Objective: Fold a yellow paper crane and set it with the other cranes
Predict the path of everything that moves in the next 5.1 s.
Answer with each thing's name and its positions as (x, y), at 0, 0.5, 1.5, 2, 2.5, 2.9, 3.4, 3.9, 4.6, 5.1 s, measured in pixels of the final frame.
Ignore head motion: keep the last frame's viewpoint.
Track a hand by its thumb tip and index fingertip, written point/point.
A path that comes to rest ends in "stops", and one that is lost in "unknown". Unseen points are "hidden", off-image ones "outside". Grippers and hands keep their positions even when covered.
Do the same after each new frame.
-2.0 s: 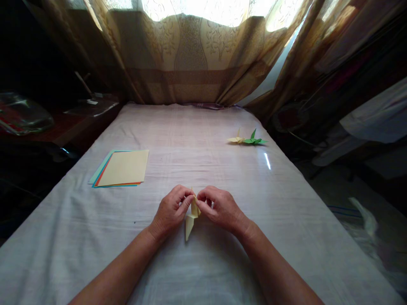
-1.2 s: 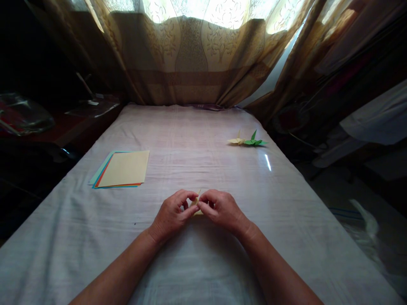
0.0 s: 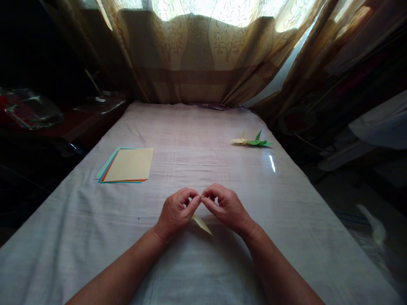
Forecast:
partly folded yellow paper crane: (198, 220) (197, 222) (191, 223) (199, 206) (204, 210) (196, 222) (198, 222) stops
left hand: (199, 197)/(199, 201) (197, 196)/(197, 202) (199, 201)/(200, 207) (198, 197)/(198, 194) (201, 204)/(204, 193) (207, 208)/(202, 210) (208, 209)/(206, 209) (210, 207)/(207, 208) (208, 206)/(207, 207) (208, 208)/(207, 210)
right hand: (202, 196)/(204, 202) (203, 197)/(203, 201) (202, 201)/(203, 205) (206, 198)/(203, 199) (208, 202)/(203, 202) (206, 206)/(203, 205) (222, 195)/(220, 200) (212, 200)/(211, 203) (210, 202)/(206, 201) (211, 206)/(208, 205)

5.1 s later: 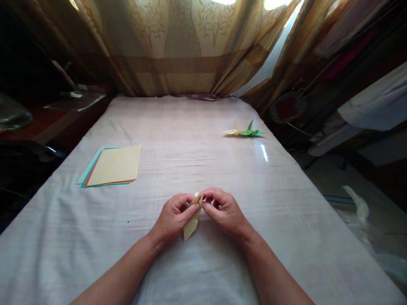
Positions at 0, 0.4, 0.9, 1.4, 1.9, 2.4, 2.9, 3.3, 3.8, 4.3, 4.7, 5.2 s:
partly folded yellow paper crane: (192, 219) (191, 221) (190, 221) (189, 218) (187, 216) (184, 215) (187, 214) (190, 213) stops
left hand: (200, 205)/(199, 207) (200, 205)/(200, 208) (201, 205)/(199, 208) (199, 202)/(199, 202) (199, 201)/(197, 202) (196, 197)/(191, 201) (195, 197)/(194, 198) (196, 199)/(194, 199) (196, 202)/(197, 199) (196, 202)/(197, 201) (197, 200)/(196, 203) (198, 199)/(194, 203)
right hand: (204, 203)/(199, 202) (204, 204)/(201, 203) (205, 203)/(202, 205) (204, 203)/(197, 203) (202, 203)/(195, 203) (196, 205)/(195, 211) (197, 203)/(196, 213) (199, 203)/(197, 210) stops

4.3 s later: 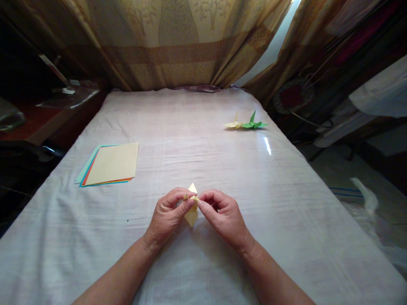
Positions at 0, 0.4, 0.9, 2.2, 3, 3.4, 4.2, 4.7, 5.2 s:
partly folded yellow paper crane: (192, 208) (193, 208) (192, 210) (194, 209) (199, 194) (196, 194) (200, 197) (198, 196) (191, 189)
left hand: (195, 200)/(196, 199) (195, 199)/(195, 201) (196, 198)/(193, 201) (195, 198)/(195, 201) (198, 202)/(194, 196) (194, 198)/(193, 200) (196, 201)/(190, 206) (196, 209)/(194, 182) (189, 194)/(184, 176)
right hand: (197, 201)/(196, 205) (198, 200)/(197, 208) (198, 201)/(196, 206) (203, 198)/(199, 200) (210, 192)/(203, 190) (216, 178)/(217, 169) (208, 187)/(210, 176) (208, 189)/(206, 179) (208, 199)/(201, 187)

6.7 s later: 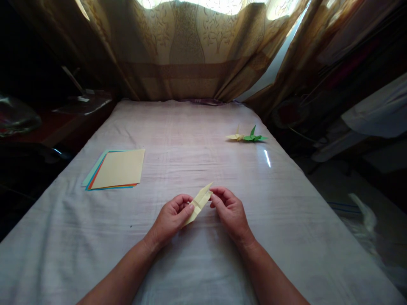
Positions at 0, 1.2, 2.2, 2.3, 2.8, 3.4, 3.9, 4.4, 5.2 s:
left hand: (198, 205)/(195, 205) (198, 209)/(200, 202) (197, 201)/(196, 197) (198, 203)/(197, 197) (199, 206)/(199, 195) (204, 205)/(197, 200) (200, 202)/(199, 203) (198, 214)/(202, 197) (196, 204)/(195, 201)
right hand: (210, 193)/(209, 191) (204, 200)/(200, 206) (203, 207)/(196, 199) (202, 206)/(196, 199) (203, 207)/(194, 204) (204, 200)/(205, 198) (205, 199)/(206, 202) (210, 195)/(213, 186) (201, 207)/(196, 208)

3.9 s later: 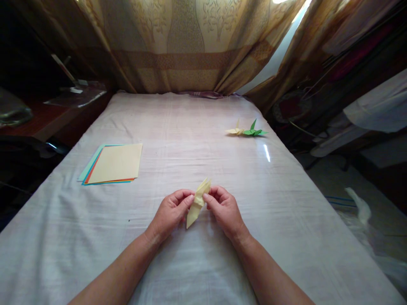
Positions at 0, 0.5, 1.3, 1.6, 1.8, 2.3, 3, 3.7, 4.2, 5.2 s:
left hand: (199, 196)/(197, 197) (197, 208)/(200, 192) (195, 198)/(194, 195) (195, 197)/(196, 196) (195, 197)/(195, 198) (193, 196)/(191, 196) (200, 205)/(193, 199) (195, 197)/(191, 197) (197, 200)/(194, 200) (198, 205)/(194, 206)
right hand: (203, 194)/(204, 196) (208, 190)/(212, 180) (199, 202)/(195, 202) (200, 198)/(196, 204) (201, 198)/(196, 197) (200, 199)/(197, 196) (200, 203)/(197, 193) (199, 202)/(196, 193) (197, 202)/(195, 193) (201, 201)/(200, 202)

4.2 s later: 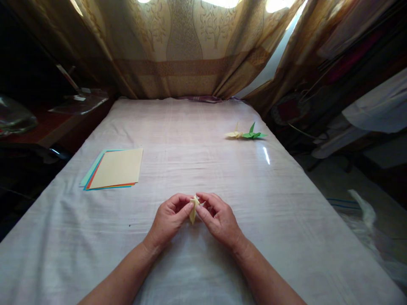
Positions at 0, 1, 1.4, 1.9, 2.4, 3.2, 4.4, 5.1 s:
partly folded yellow paper crane: (194, 208) (195, 210) (197, 216) (197, 212) (194, 210) (197, 210) (195, 209) (194, 213)
right hand: (197, 207)/(195, 197) (201, 206)/(199, 207) (199, 203)/(200, 207) (202, 203)/(199, 203) (201, 207)/(197, 204) (201, 202)/(196, 207) (196, 202)/(197, 208) (195, 202)/(196, 212)

